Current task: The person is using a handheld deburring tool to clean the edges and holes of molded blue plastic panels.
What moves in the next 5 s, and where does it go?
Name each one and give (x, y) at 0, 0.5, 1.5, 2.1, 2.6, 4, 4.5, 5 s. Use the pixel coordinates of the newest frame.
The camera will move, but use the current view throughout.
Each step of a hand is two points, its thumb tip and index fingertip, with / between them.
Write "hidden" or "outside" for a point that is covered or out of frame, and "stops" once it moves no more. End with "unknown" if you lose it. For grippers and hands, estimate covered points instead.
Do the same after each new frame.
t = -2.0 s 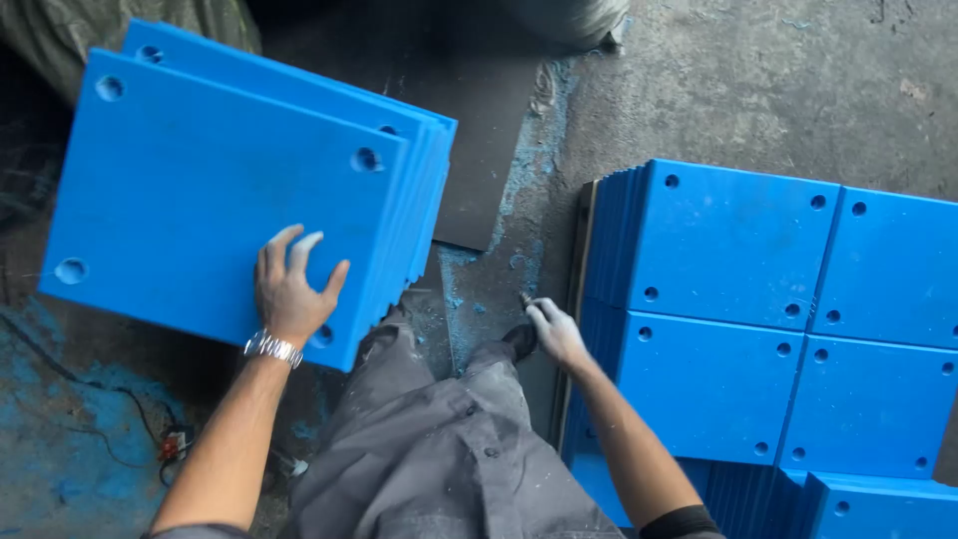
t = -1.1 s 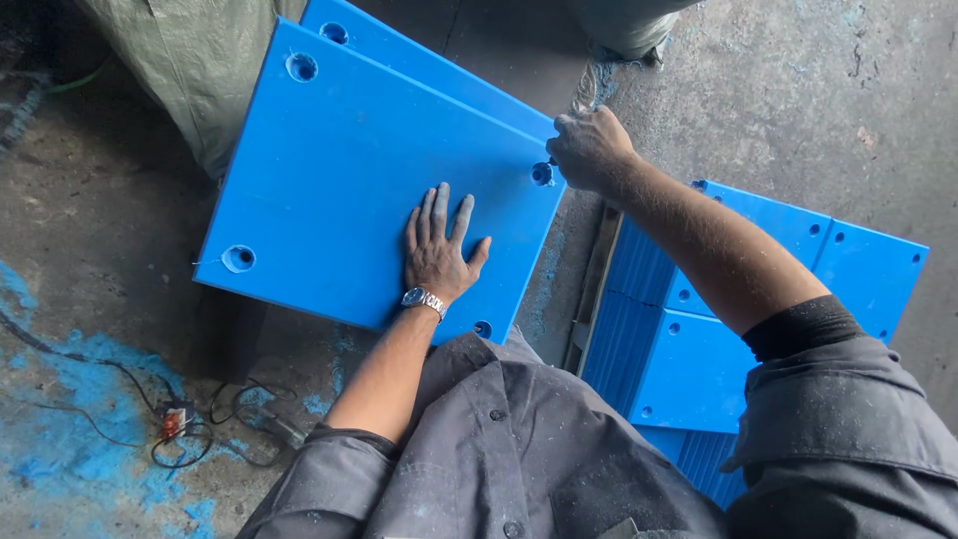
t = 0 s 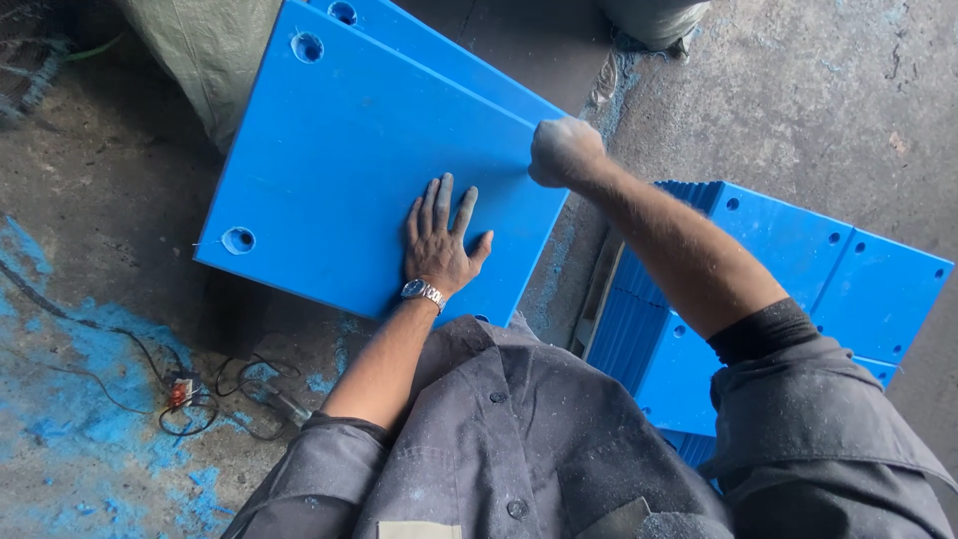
small handheld deburring tool: (565, 162) (559, 149) (420, 72) (414, 86) (409, 98) (318, 225) hidden hidden
blue plastic panel with four holes: (386, 171) (403, 193) (470, 211) (461, 207) (459, 213) (399, 191) stops
left hand: (490, 233)/(471, 186) (487, 246)/(477, 209) (408, 172)/(350, 149) (406, 168)/(349, 151) (399, 176)/(342, 147) (330, 243)/(254, 202) stops
right hand: (545, 163)/(551, 162) (558, 152)/(577, 158) (422, 78)/(447, 68) (397, 93)/(406, 86) (408, 98)/(425, 96) (328, 238)/(348, 232) (289, 210)/(296, 189) (320, 230)/(325, 225)

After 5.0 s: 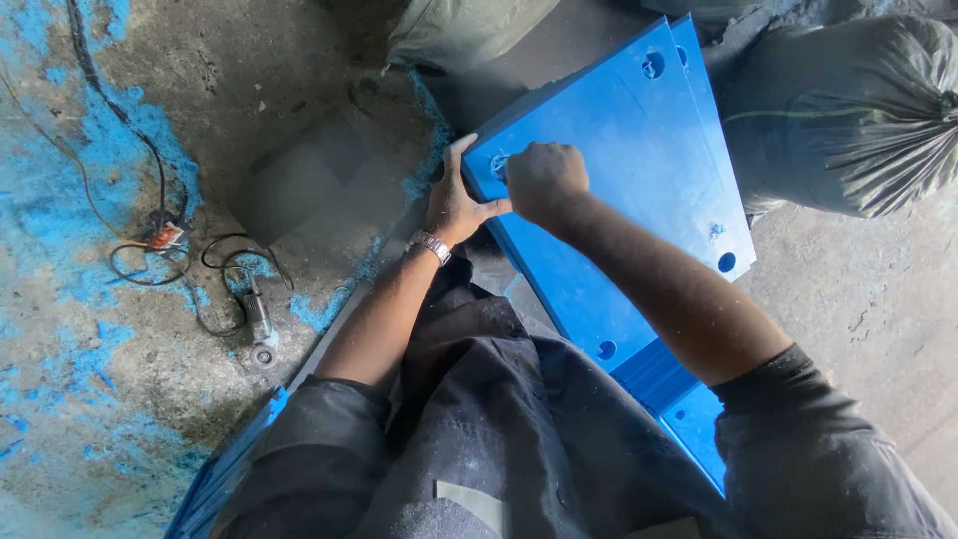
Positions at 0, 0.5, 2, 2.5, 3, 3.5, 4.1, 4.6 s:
small handheld deburring tool: hidden hidden (643, 313) (638, 344) (637, 317) (662, 380) (614, 434) (593, 500)
blue plastic panel with four holes: (614, 198) (612, 197) (627, 189) (623, 189) (619, 191) (655, 210) (619, 290) (640, 399)
left hand: (516, 204)/(470, 134) (515, 202)/(471, 133) (586, 319)/(647, 277) (578, 314)/(645, 278) (579, 315)/(642, 274) (553, 166)/(535, 118) (509, 198)/(483, 199) (610, 325)/(578, 324)
right hand: (523, 193)/(527, 191) (505, 159)/(517, 137) (654, 331)/(659, 316) (640, 350)/(637, 360) (642, 317)/(651, 328) (645, 371)/(639, 378) (604, 426)/(592, 430) (591, 489)/(583, 488)

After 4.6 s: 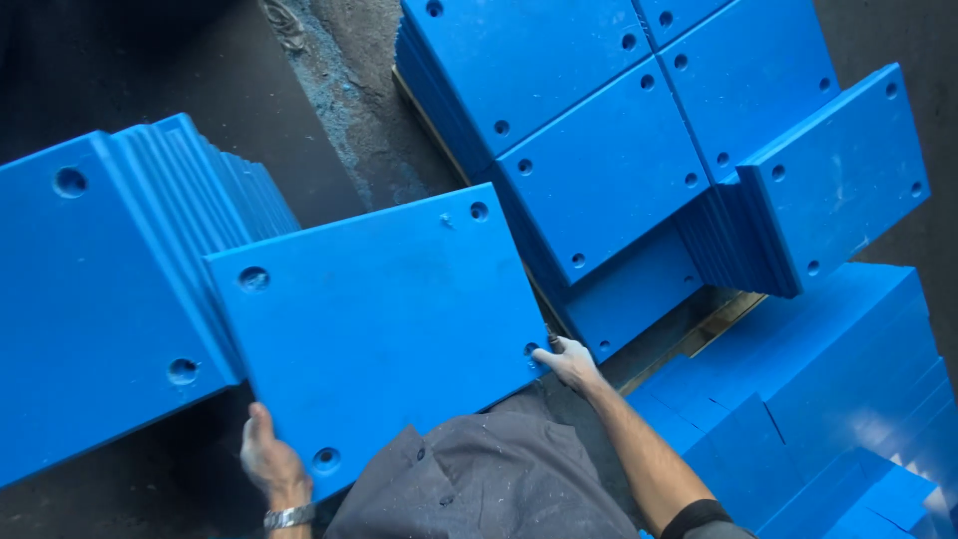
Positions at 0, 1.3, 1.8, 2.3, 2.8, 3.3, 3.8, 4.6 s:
small handheld deburring tool: (555, 343) (404, 326) (277, 364) (266, 350) (278, 357) (278, 340) (291, 366) (275, 318)
blue plastic panel with four holes: (386, 332) (561, 151) stops
blue plastic panel with four holes: (67, 307) (51, 391) (104, 338) (122, 336) (125, 343) (131, 342) (122, 343) (131, 384)
left hand: (250, 400)/(272, 403) (286, 375)/(272, 376) (291, 391)/(223, 336) (300, 383)/(235, 328) (303, 381)/(232, 328) (303, 384)/(233, 328) (303, 386)/(231, 329) (298, 392)/(238, 367)
right hand: (533, 352)/(545, 342) (407, 329)/(403, 311) (292, 370)/(279, 356) (273, 350)/(280, 334) (285, 371)/(290, 348) (279, 345)/(300, 330) (299, 379)/(321, 372) (275, 323)/(308, 312)

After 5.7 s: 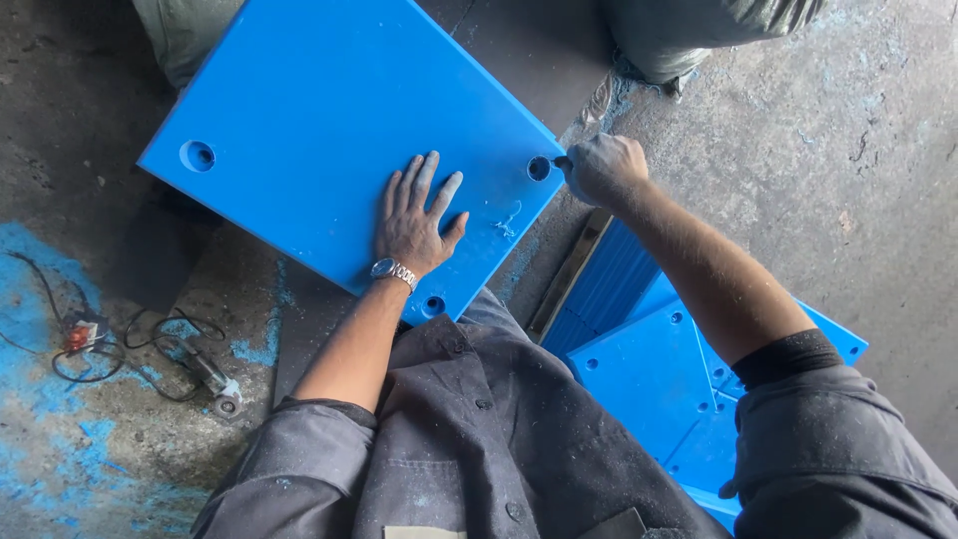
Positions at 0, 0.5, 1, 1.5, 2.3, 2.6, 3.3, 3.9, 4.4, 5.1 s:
small handheld deburring tool: (563, 162) (557, 174) (552, 186) (537, 152) (473, 51) outside hidden hidden outside (312, 164)
blue plastic panel with four holes: (356, 142) (351, 147) (352, 149) (351, 145) (401, 137) (397, 122) (391, 120) (386, 126) (392, 125) (414, 162)
left hand: (467, 215)/(459, 172) (465, 215)/(455, 175) (465, 217)/(456, 174) (468, 217)/(458, 171) (342, 66)/(279, 22) (339, 71)/(277, 32) (341, 70)/(284, 32) (344, 74)/(285, 39) (350, 75)/(289, 38) (331, 205)/(274, 193)
right hand: (562, 167)/(582, 172) (540, 189)/(547, 194) (549, 191)/(567, 203) (547, 147)/(565, 148) (474, 61)/(478, 54) outside outside outside outside (313, 170)/(325, 152)

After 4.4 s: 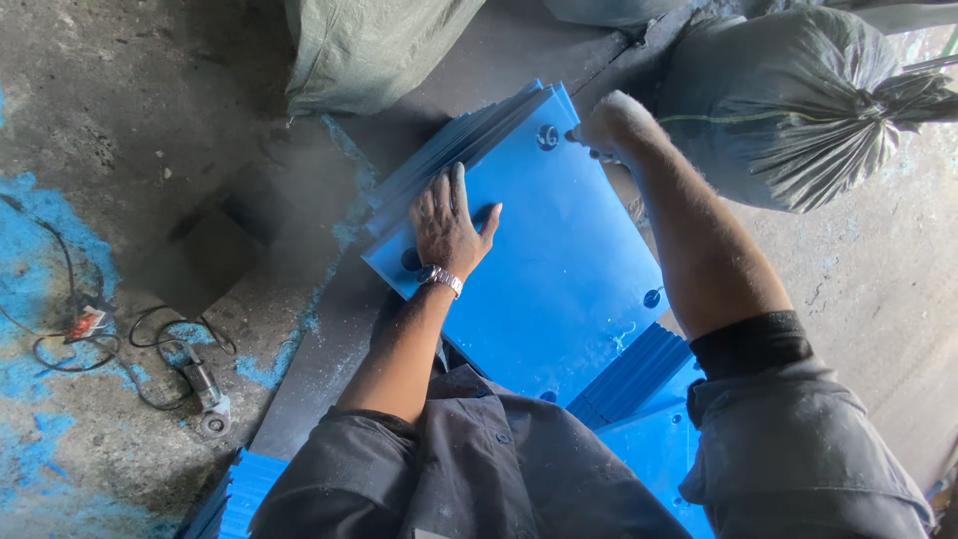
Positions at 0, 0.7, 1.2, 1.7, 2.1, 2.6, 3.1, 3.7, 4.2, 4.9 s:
small handheld deburring tool: (573, 135) (449, 274) (456, 279) (457, 280) (458, 282) (530, 360) (582, 417) (575, 512) outside (559, 399)
blue plastic panel with four holes: (522, 255) (529, 299) (517, 309) (517, 298) (525, 290) (565, 259) (544, 318) (639, 429) (648, 474) (667, 450)
blue plastic panel with four holes: hidden hidden hidden hidden hidden hidden (554, 195) (554, 195) (554, 195) (527, 189)
left hand: (497, 206)/(455, 165) (448, 308)/(388, 281) (452, 313)/(419, 312) (454, 307)/(420, 306) (439, 293)/(396, 281) (415, 212)/(399, 217) (377, 280)/(357, 283) (543, 332)/(515, 332) (581, 393)/(557, 383) (547, 355)/(565, 315)
right hand: (564, 136)/(588, 148) (451, 282)/(462, 266) (456, 286)/(478, 287) (427, 275)/(436, 265) (463, 282)/(479, 295) (596, 368)/(595, 379) (559, 417)/(566, 407) (565, 505)/(559, 499) outside (560, 410)/(561, 396)

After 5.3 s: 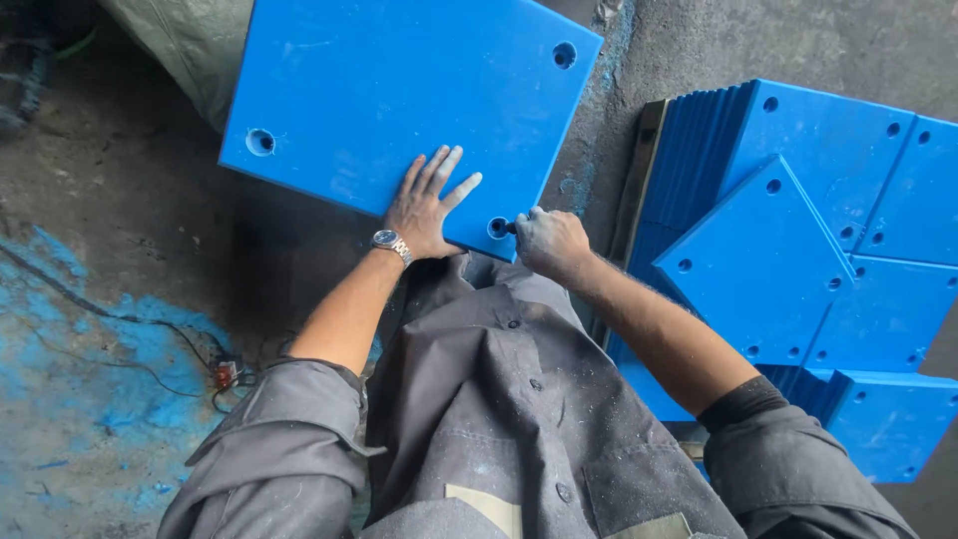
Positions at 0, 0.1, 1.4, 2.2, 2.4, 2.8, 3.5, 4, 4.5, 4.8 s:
small handheld deburring tool: (512, 228) (507, 224) (513, 231) (489, 226) (486, 239) (503, 241) (526, 141) (516, 121) (543, 150) (511, 154)
blue plastic panel with four holes: (407, 97) (405, 98) (393, 108) (386, 121) (383, 126) (382, 128) (356, 176) (348, 176) stops
left hand: (468, 251)/(479, 173) (468, 253)/(477, 175) (459, 260)/(471, 176) (465, 229)/(460, 192) (462, 225)/(459, 189) (463, 226)/(458, 188) (462, 207)/(445, 169) (464, 207)/(445, 167) (463, 210)/(444, 171) (459, 211)/(438, 171)
right hand: (521, 242)/(529, 230) (515, 241)/(525, 226) (519, 233)/(530, 253) (503, 239)/(508, 226) (498, 249)/(502, 235) (511, 254)/(529, 258) (526, 144)/(544, 139) (524, 126)/(531, 108) (539, 150)/(564, 161) (499, 140)/(514, 160)

